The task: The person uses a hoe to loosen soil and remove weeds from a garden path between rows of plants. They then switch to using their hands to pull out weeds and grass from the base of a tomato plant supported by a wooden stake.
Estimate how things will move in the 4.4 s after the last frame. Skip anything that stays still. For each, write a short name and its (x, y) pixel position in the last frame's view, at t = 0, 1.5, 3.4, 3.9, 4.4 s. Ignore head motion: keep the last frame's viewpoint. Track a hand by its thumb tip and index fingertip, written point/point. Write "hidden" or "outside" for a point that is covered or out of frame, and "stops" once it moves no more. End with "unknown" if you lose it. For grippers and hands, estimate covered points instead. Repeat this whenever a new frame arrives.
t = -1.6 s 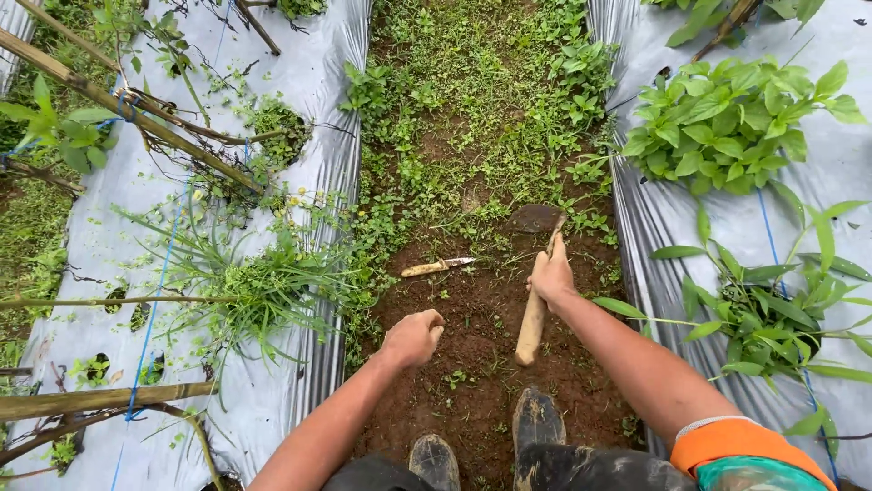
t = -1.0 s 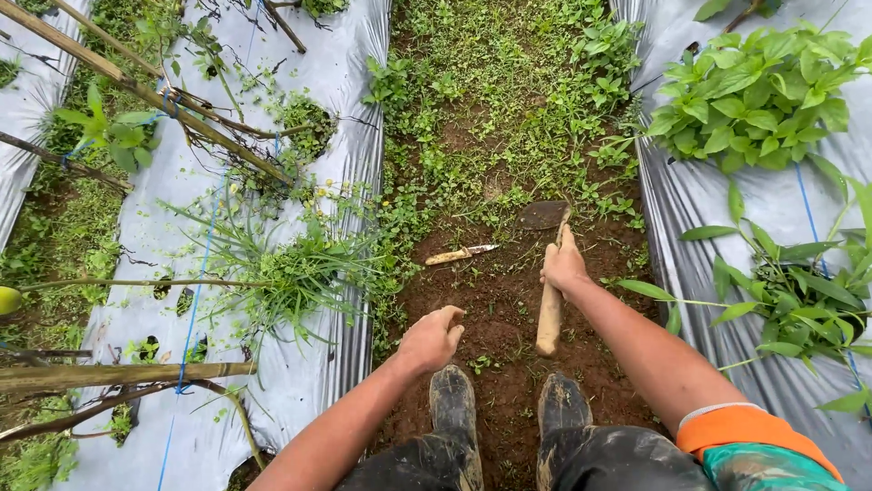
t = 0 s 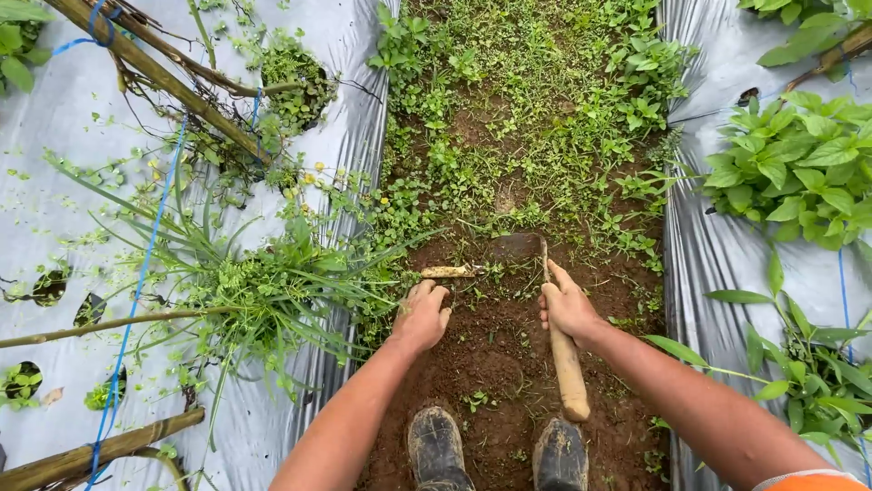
small hoe with wooden handle: (555, 316) (553, 261) (518, 232) (518, 220) (495, 263)
small knife with pale handle: (454, 271) (474, 299) (466, 304) stops
left hand: (446, 313)/(447, 297) (446, 337)/(450, 334) unknown
right hand: (549, 289)/(552, 268) (552, 238)/(564, 220) (519, 208)/(529, 196) (515, 198)/(524, 181) (490, 240)/(495, 217)

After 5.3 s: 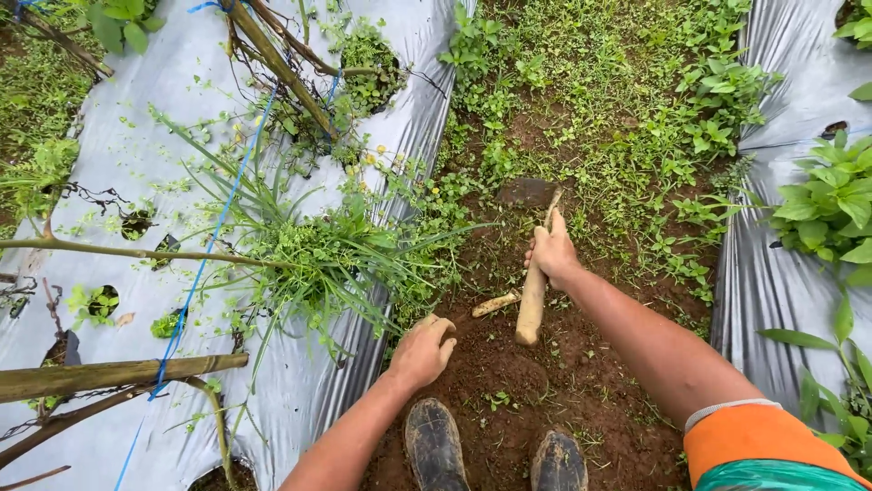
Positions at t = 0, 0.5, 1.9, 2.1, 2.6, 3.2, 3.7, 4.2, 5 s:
small hoe with wooden handle: (541, 256) (522, 234) (504, 273) (510, 250) (507, 286) (511, 304) (511, 306) (513, 303) (530, 295)
left hand: (450, 342)/(454, 332) (457, 336)/(457, 317) (447, 329)/(437, 296) (440, 335)/(435, 302) (439, 322)/(436, 286) (444, 321)/(434, 286) (450, 321)/(441, 289) (442, 334)/(433, 300) (446, 345)/(440, 314)
right hand: (537, 234)/(548, 217) (523, 212)/(536, 199) (490, 244)/(492, 227) (504, 221)/(510, 203) (492, 256)/(492, 236) (491, 274)/(486, 254) (496, 274)/(495, 252) (492, 276)/(487, 256) (514, 270)/(509, 246)

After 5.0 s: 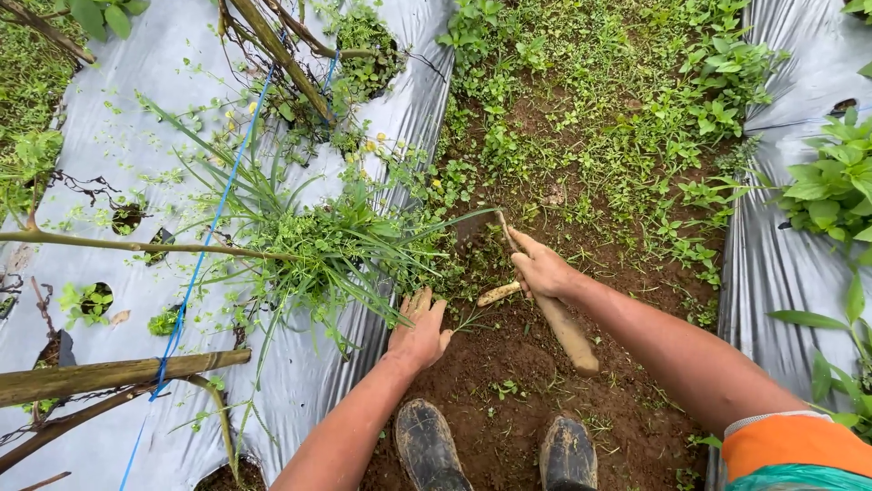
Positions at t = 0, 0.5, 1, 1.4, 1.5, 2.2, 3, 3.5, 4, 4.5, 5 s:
small hoe with wooden handle: (535, 285) (546, 299) (551, 323) (539, 285) (538, 285) (543, 281) stops
handful of green weeds: hidden hidden hidden hidden (426, 281) (426, 281) (416, 282) (414, 284) (410, 288) (414, 280) (442, 302)
left hand: (450, 337)/(443, 306) (446, 335)/(437, 305) (445, 334)/(439, 305) (444, 345)/(441, 316) (443, 340)/(439, 313) (444, 329)/(437, 304) (442, 333)/(435, 309) (444, 337)/(438, 318) (448, 331)/(436, 329) (401, 289)/(403, 283) (436, 298)/(433, 299)
right hand: (519, 259)/(513, 236) (527, 276)/(518, 252) (526, 295)/(510, 272) (531, 264)/(529, 235) (530, 276)/(530, 242) (421, 255)/(427, 233) (419, 263)/(430, 247) (422, 277)/(425, 272) (398, 277)/(407, 256) (419, 269)/(411, 273) (456, 316)/(445, 304)

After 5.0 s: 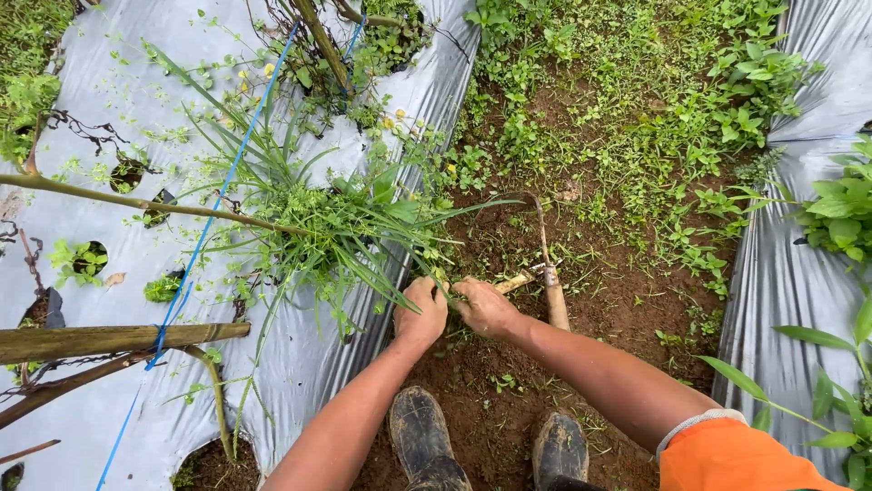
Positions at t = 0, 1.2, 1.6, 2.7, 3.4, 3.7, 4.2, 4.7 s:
handful of green weeds: (446, 289) (438, 305) (448, 302) (427, 303) (442, 307) (447, 311) (446, 309) (428, 303)
left hand: (441, 285)/(437, 285) (425, 320)/(426, 320) (424, 320)/(425, 322) (419, 334)/(419, 346) (405, 319)/(412, 312) (412, 315)/(417, 314) (411, 312)/(414, 313) (410, 303)/(413, 303)
right hand: (459, 305)/(448, 291) (431, 270)/(433, 267) (462, 284)/(463, 288) (417, 294)/(426, 294) (444, 290)/(448, 296) (462, 297)/(462, 300) (449, 277)/(462, 261) (411, 329)/(423, 280)

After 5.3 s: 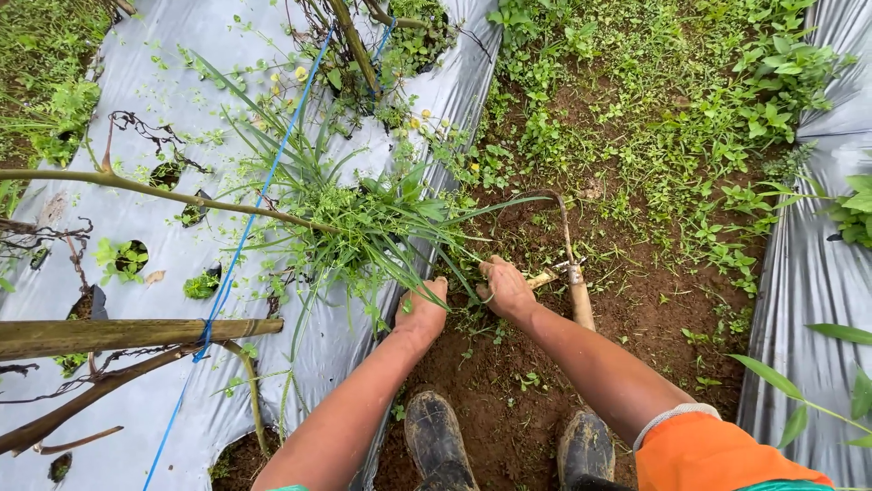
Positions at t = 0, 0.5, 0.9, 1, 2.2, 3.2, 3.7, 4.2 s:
small knife with pale handle: (545, 277) (545, 277) (545, 277) (545, 277) hidden (518, 273) (523, 266) (524, 265)
handful of green weeds: (470, 308) (486, 308) (466, 286) (466, 287) (495, 279) (494, 271) (507, 260) (512, 290)
left hand: (432, 308)/(435, 296) (438, 305)/(441, 287) (441, 307)/(441, 291) (443, 308)/(441, 291) (453, 307)/(450, 305) (483, 306)/(473, 292) (496, 292)/(486, 292) (491, 264)/(490, 271)
right hand: (481, 289)/(481, 276) (468, 258)/(485, 235) (447, 252)/(449, 243) (450, 252)/(449, 246) (531, 305)/(526, 285) (515, 266)/(520, 240) (535, 243)/(540, 241) (535, 282)/(532, 274)

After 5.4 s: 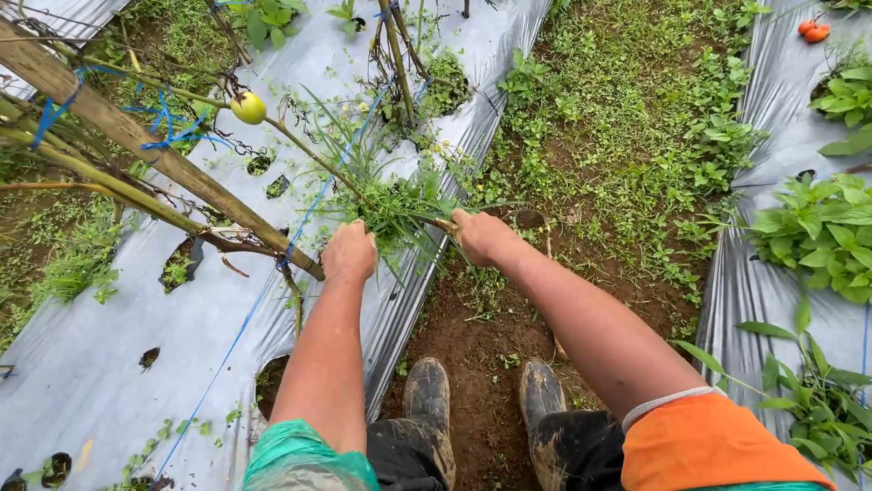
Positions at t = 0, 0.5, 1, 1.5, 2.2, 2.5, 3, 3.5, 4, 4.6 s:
small knife with pale handle: (439, 224) (427, 224) (428, 234) (424, 241) (416, 231) (416, 228) (422, 225) (424, 226) (418, 226) hidden
left hand: (371, 236)/(366, 239) (378, 236)/(371, 228) (383, 236)/(374, 228) (393, 245)/(380, 232) (373, 252)/(372, 249) (375, 252)/(371, 251) (369, 239)/(361, 237) (381, 252)/(380, 246) (365, 245)/(361, 242) (363, 244)/(361, 241)
right hand: (462, 235)/(457, 222) (441, 234)/(438, 228) (441, 240)/(434, 238) (442, 243)/(431, 239) (425, 237)/(419, 232) (426, 231)/(421, 228) (430, 225)/(431, 224) (426, 232)/(430, 231) (424, 233)/(421, 233) (420, 238)/(418, 238)

